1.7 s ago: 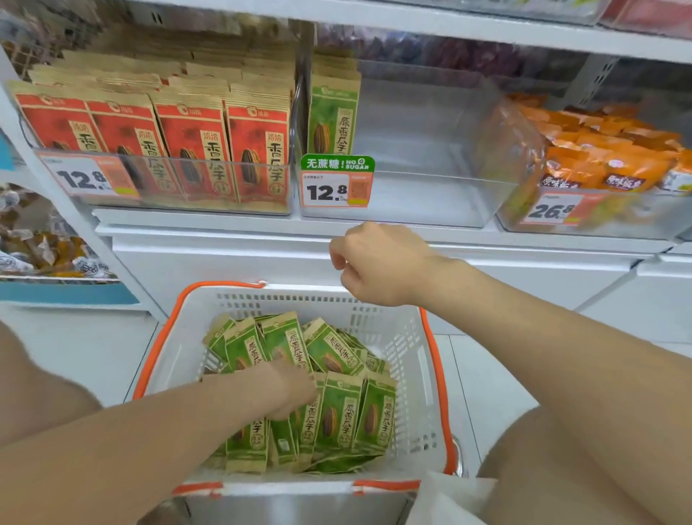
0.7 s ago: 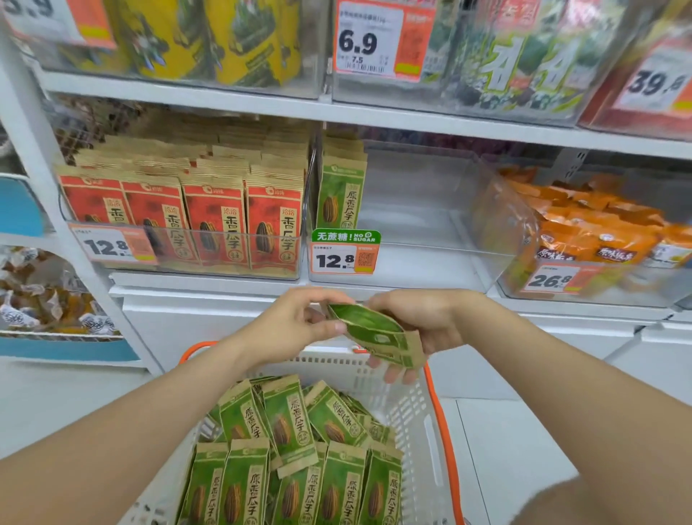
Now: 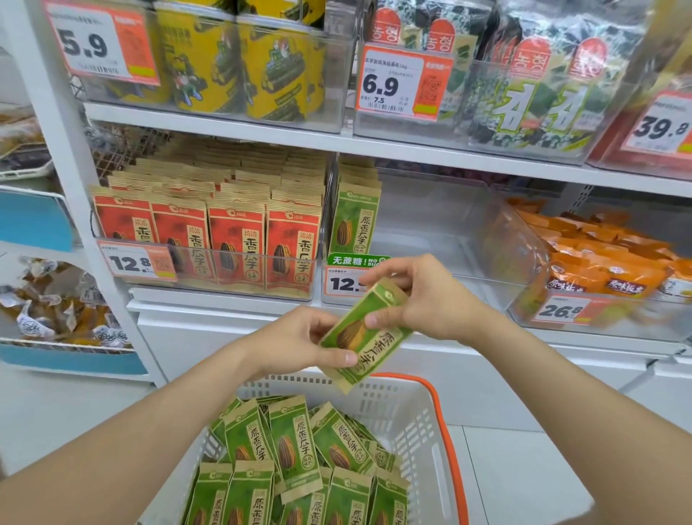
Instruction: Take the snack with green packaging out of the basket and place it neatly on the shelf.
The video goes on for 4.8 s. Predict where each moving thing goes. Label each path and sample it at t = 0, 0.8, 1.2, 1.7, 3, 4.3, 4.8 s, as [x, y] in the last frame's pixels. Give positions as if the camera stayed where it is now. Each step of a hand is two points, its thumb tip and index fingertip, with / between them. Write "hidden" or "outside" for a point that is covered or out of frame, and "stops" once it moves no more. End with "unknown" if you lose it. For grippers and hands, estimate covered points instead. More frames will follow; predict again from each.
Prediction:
green sunflower seed packet: [365, 336] [375, 215] [369, 226] [352, 224] [361, 226] stops
green sunflower seed packet: [249, 498] [249, 498] [249, 498] [249, 498] [249, 498] [342, 439] [358, 315]
left hand: [357, 360]/[360, 347] [374, 273]/[346, 251] [339, 270]/[324, 225] [335, 273]/[321, 228] [333, 273]/[319, 231] [346, 394]/[351, 392] [324, 259]/[332, 304]
right hand: [369, 327]/[364, 288] [379, 230]/[382, 219] [371, 236]/[377, 231] [338, 249]/[360, 239] [388, 217]/[398, 230] [362, 429]/[384, 398] [363, 316]/[357, 310]

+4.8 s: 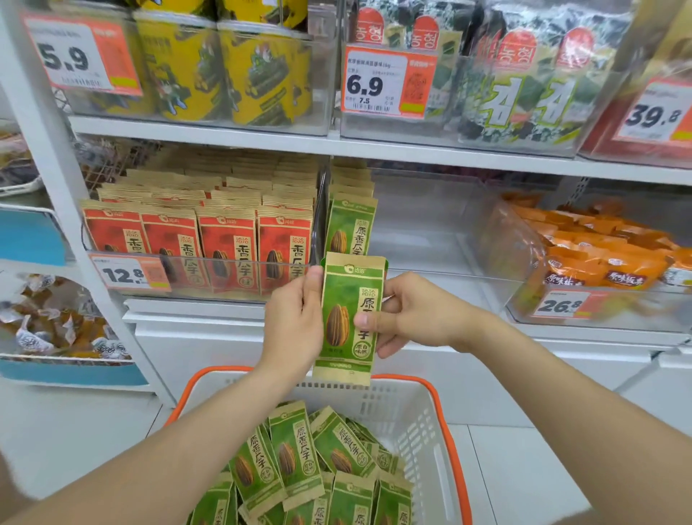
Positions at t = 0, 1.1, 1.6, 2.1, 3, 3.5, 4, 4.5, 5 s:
green sunflower seed packet: [349, 319] [385, 197] [342, 238] stops
green sunflower seed packet: [255, 468] [255, 468] [255, 468] [255, 468] [255, 468] [255, 468] [255, 468] [248, 490] [332, 441]
left hand: [316, 264]/[326, 308] [311, 267]/[318, 245] [317, 281]/[322, 259] [317, 281]/[320, 259] [320, 277]/[323, 256] [305, 296]/[309, 278] [248, 453]/[275, 440] [233, 455]/[251, 446] [329, 415]/[327, 417]
right hand: [358, 319]/[352, 313] [393, 206]/[395, 201] [349, 246]/[371, 245] [339, 259]/[354, 247] [345, 263]/[349, 256] [374, 224]/[377, 210] [333, 357]/[327, 355] [328, 364]/[322, 363] [353, 404]/[377, 393]

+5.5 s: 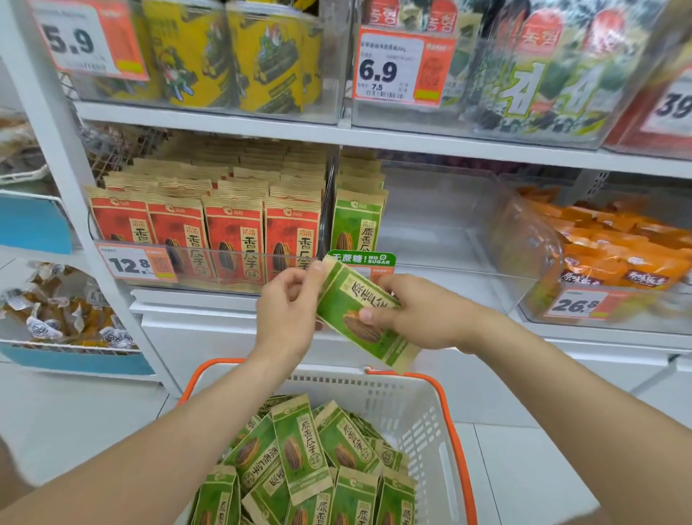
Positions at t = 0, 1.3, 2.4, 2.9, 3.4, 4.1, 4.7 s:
green sunflower seed packet: [365, 315] [376, 184] [358, 226] stops
green sunflower seed packet: [299, 447] [299, 447] [299, 447] [304, 455] [319, 452] [373, 302] [357, 243]
left hand: [320, 261]/[322, 289] [318, 249]/[327, 235] [324, 356]/[327, 349] [284, 447]/[300, 398] [325, 420]/[318, 418] [314, 244]/[334, 258] [322, 267]/[323, 226]
right hand: [358, 309]/[364, 304] [398, 184]/[395, 175] [349, 266]/[359, 273] [346, 345]/[366, 353] [397, 361]/[393, 367] [373, 262]/[387, 264] [371, 224]/[381, 241]

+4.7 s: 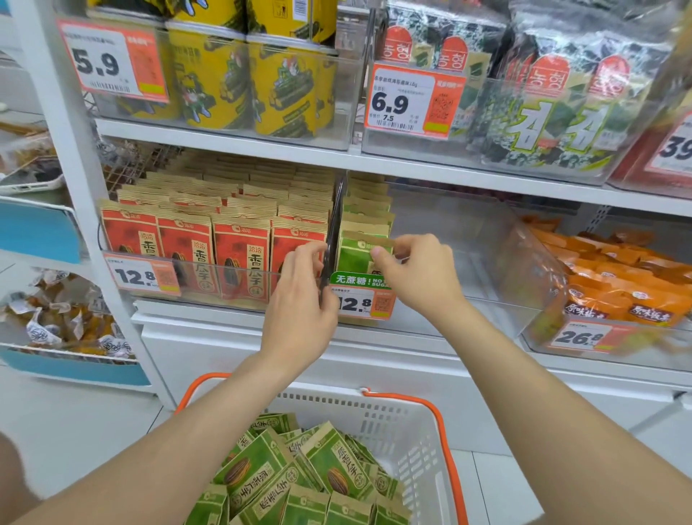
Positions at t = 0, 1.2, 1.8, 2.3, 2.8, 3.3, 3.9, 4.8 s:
green sunflower seed packet: [305, 508] [305, 508] [305, 508] outside [430, 375] [447, 302] [426, 242] [401, 212]
left hand: [326, 289]/[329, 248] [321, 317]/[326, 302] outside/[309, 486] [346, 487]/[346, 500] [368, 300]/[383, 298] [394, 248]/[389, 245] [403, 266]/[392, 248] [408, 262]/[401, 245]
right hand: [376, 248]/[385, 265] [375, 300]/[373, 302] [372, 440]/[364, 442] [392, 446]/[402, 441] [391, 304]/[403, 330] [428, 283]/[430, 275] [429, 235]/[437, 234] [409, 234]/[429, 226]

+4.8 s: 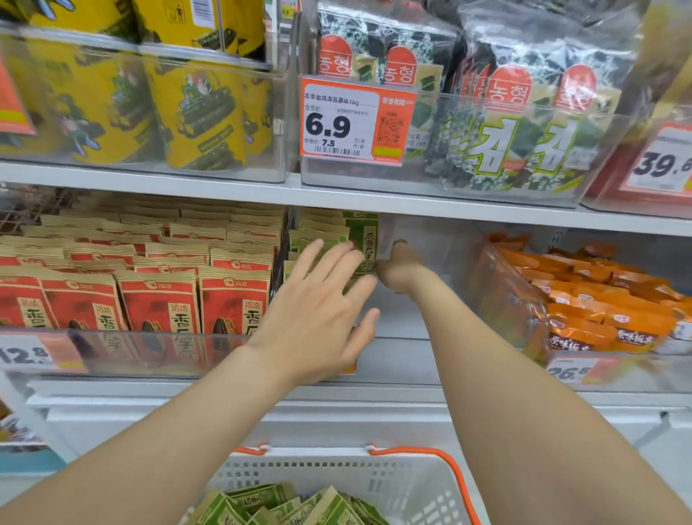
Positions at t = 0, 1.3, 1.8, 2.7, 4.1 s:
green sunflower seed packet: [335, 511] [335, 511] outside [410, 290] [365, 249]
left hand: [369, 309]/[361, 286] [341, 498]/[328, 485] [315, 470]/[307, 477] [330, 309]/[330, 289] [341, 320]/[338, 267]
right hand: [373, 263]/[394, 251] outside/[342, 491] outside [430, 262]/[426, 275] [372, 275]/[375, 264]

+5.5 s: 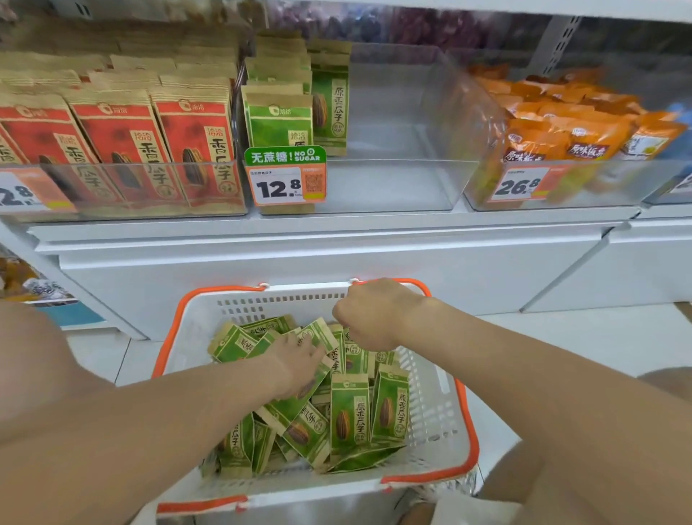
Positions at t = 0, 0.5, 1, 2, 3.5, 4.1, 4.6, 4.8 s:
green sunflower seed packet: [292, 396] [292, 396] [354, 333] [336, 152] [334, 86] [332, 92] stops
left hand: [289, 377]/[323, 338] [284, 382]/[327, 343] [353, 332]/[351, 309] [370, 172]/[349, 135] [328, 140]/[309, 111] [333, 140]/[305, 85] [349, 201]/[364, 176] [365, 277]/[372, 267]
right hand: [359, 316]/[359, 320] [359, 309]/[358, 312] [383, 334]/[393, 306] [365, 143]/[355, 147] [343, 119]/[361, 92] [356, 110]/[368, 113] [378, 288]/[378, 292] [399, 361]/[381, 348]

